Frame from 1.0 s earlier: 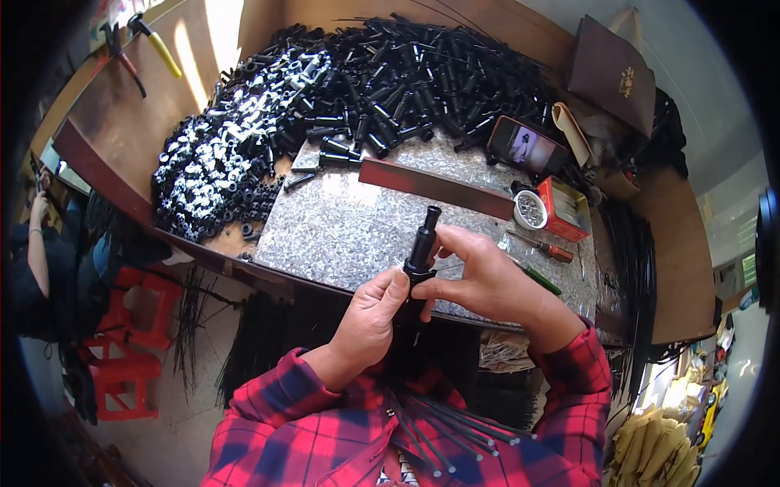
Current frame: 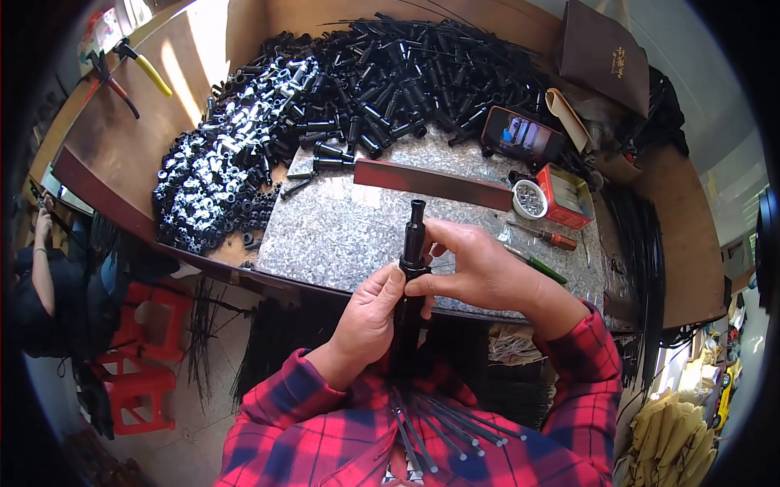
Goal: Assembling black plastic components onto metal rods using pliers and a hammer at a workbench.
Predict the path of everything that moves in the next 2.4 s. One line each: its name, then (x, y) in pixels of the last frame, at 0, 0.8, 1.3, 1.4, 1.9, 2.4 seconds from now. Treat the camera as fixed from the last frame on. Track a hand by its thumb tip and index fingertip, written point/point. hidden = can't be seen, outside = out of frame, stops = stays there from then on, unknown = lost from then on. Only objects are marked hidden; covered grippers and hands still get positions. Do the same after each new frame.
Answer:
black plastic umbrella runner with ribs: (412, 273) (405, 273) (388, 279) (385, 279) (382, 279) (371, 284)
left hand: (395, 268)/(430, 268) (389, 269)/(421, 266) (375, 278)/(405, 257) (371, 278)/(401, 257) (375, 269)/(403, 251) (364, 280)/(396, 247)
right hand: (415, 291)/(419, 256) (412, 291)/(427, 259) (396, 298)/(393, 304) (396, 296)/(392, 304) (398, 293)/(391, 307) (391, 292)/(389, 305)

